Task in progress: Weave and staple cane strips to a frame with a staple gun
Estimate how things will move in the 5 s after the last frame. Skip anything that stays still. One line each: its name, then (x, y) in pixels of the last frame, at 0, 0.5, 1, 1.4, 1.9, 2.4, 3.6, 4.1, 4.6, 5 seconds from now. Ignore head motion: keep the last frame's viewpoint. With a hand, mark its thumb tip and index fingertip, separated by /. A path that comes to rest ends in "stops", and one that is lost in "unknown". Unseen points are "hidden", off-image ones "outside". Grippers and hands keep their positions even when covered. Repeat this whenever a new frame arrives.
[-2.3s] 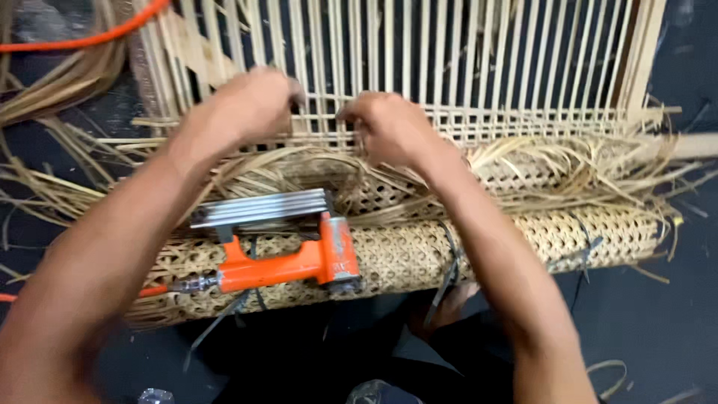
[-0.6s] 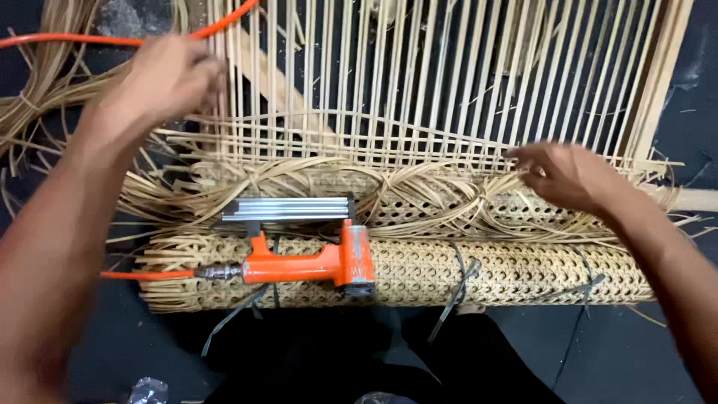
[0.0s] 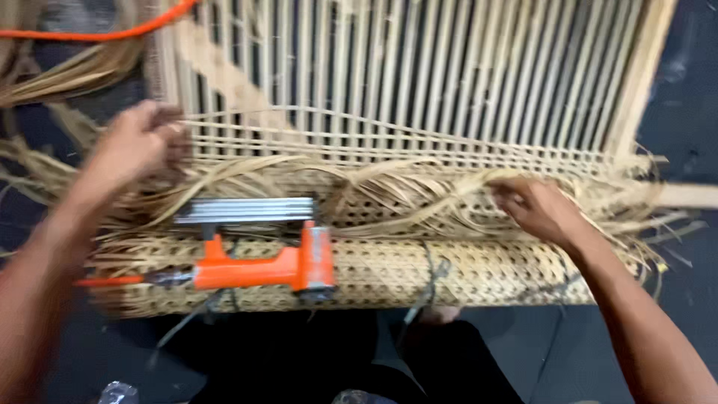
long thin cane strip: (337, 117) (405, 130) (421, 130) (425, 132) (382, 120) (423, 126) (413, 132) stops
left hand: (184, 128)/(186, 114) (405, 145)/(404, 145) (418, 156)/(413, 160) (425, 153)/(440, 155) (373, 148)/(383, 148) (398, 127)/(403, 136) (484, 175)/(480, 173) (486, 187)/(487, 169) (484, 192)/(485, 169) (476, 206)/(482, 167)
right hand: (494, 198)/(485, 185) (461, 152)/(453, 155) (487, 154)/(468, 157) (495, 152)/(457, 157) (436, 151)/(402, 135) (496, 138)/(476, 140) (551, 183)/(537, 173) (523, 185)/(509, 172) (526, 177)/(514, 172) (503, 182)/(499, 169)

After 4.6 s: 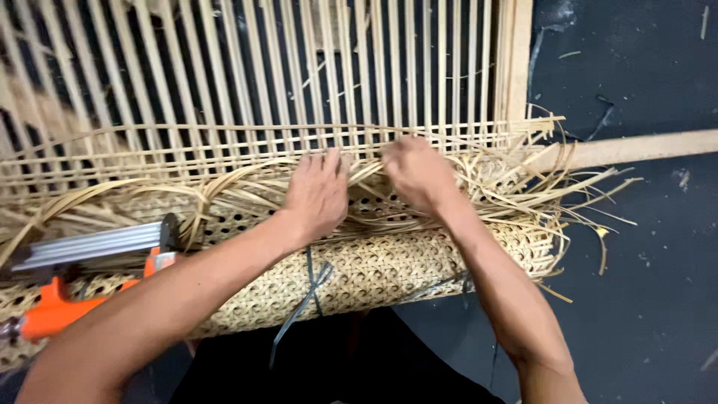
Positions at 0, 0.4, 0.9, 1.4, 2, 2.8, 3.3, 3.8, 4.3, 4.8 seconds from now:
left hand: (336, 191)/(340, 166) (335, 207)/(339, 163) (343, 205)/(340, 167) (265, 182)/(271, 183) (296, 212)/(277, 168) (236, 213)/(224, 183) (154, 183)/(157, 178) (174, 208)/(169, 179) (255, 162)/(237, 174) (422, 170)/(413, 164)
right hand: (392, 166)/(387, 161) (370, 175)/(365, 161) (368, 167)/(361, 161) (317, 192)/(302, 169) (304, 195)/(294, 162) (264, 200)/(251, 183) (249, 194)/(237, 188) (210, 211)/(191, 173) (355, 157)/(337, 147) (441, 171)/(438, 153)

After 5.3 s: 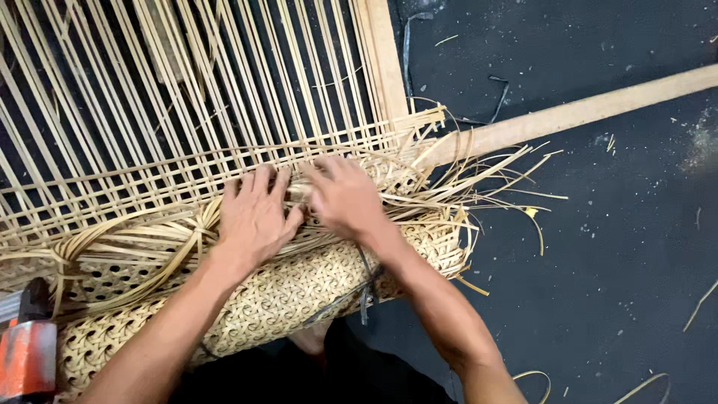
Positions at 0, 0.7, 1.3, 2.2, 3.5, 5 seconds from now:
long thin cane strip: (213, 154) (213, 154) (213, 154) (260, 148) (236, 137) (332, 131)
left hand: (297, 211)/(285, 179) (339, 187)/(332, 160) (379, 181)/(363, 157) (207, 197)/(207, 190) (172, 195)/(179, 185) (308, 168)/(305, 153)
right hand: (316, 190)/(300, 170) (362, 172)/(351, 158) (394, 162)/(378, 147) (265, 177)/(253, 169) (235, 173)/(222, 169) (368, 137)/(356, 141)

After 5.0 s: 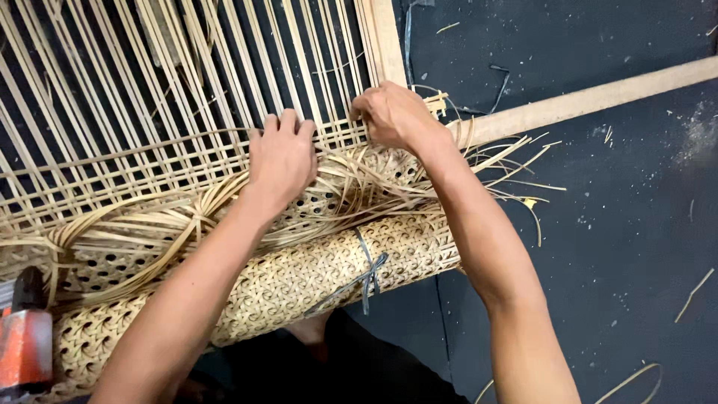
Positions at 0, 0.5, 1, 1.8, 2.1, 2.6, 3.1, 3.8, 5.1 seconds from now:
long thin cane strip: (331, 121) (170, 151) outside (96, 177) (134, 169) (185, 109) (23, 154) outside outside
left hand: (311, 151)/(308, 136) (23, 101)/(60, 77) outside outside outside/(4, 204) outside/(14, 250) (4, 179)/(23, 188) outside/(0, 185) outside
right hand: (372, 120)/(360, 124) (316, 107)/(302, 98) (99, 154)/(117, 160) (205, 160)/(219, 159) (257, 153)/(265, 149) (220, 70)/(223, 62) (32, 138)/(40, 141) outside/(1, 138) (39, 121)/(71, 132)

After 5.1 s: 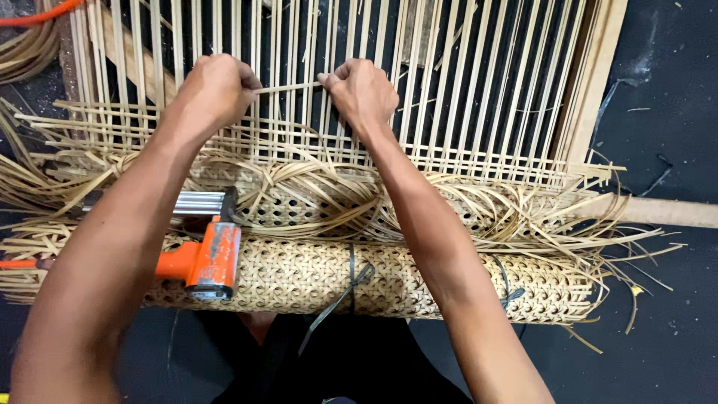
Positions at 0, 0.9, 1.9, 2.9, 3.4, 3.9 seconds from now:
long thin cane strip: (289, 86) (310, 76) (334, 93) (338, 84) (393, 107) (464, 129)
left hand: (255, 97)/(261, 94) (277, 82)/(285, 81) (290, 96)/(302, 93) (286, 93)/(296, 91) (299, 95)/(305, 99) (311, 141)/(312, 128)
right hand: (320, 74)/(338, 92) (342, 68)/(353, 76) (374, 95)/(383, 111) (394, 80)/(398, 92) (474, 133)/(482, 147) (641, 168)/(648, 172)

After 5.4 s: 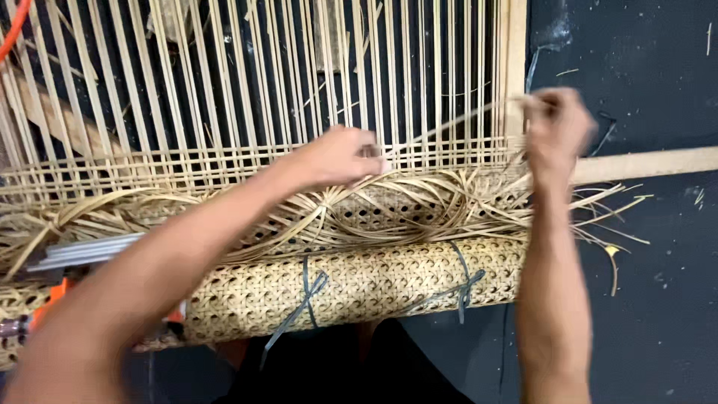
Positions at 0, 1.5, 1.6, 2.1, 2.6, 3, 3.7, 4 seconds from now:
long thin cane strip: (438, 129) (323, 111) (322, 110) (343, 111) (351, 103) (340, 104) (344, 109) (348, 108)
left hand: (379, 170)/(376, 169) (305, 130)/(308, 124) (309, 123)/(309, 120) (314, 117)/(323, 118) (321, 111)/(327, 109) (318, 111)/(321, 111) (304, 108)/(306, 122) (305, 109)/(307, 124)
right hand: (523, 97)/(529, 95) (340, 95)/(353, 104) (343, 92)/(352, 99) (369, 95)/(375, 107) (377, 112)/(375, 110) (355, 93)/(366, 89) (373, 98)/(380, 103) (390, 90)/(386, 89)

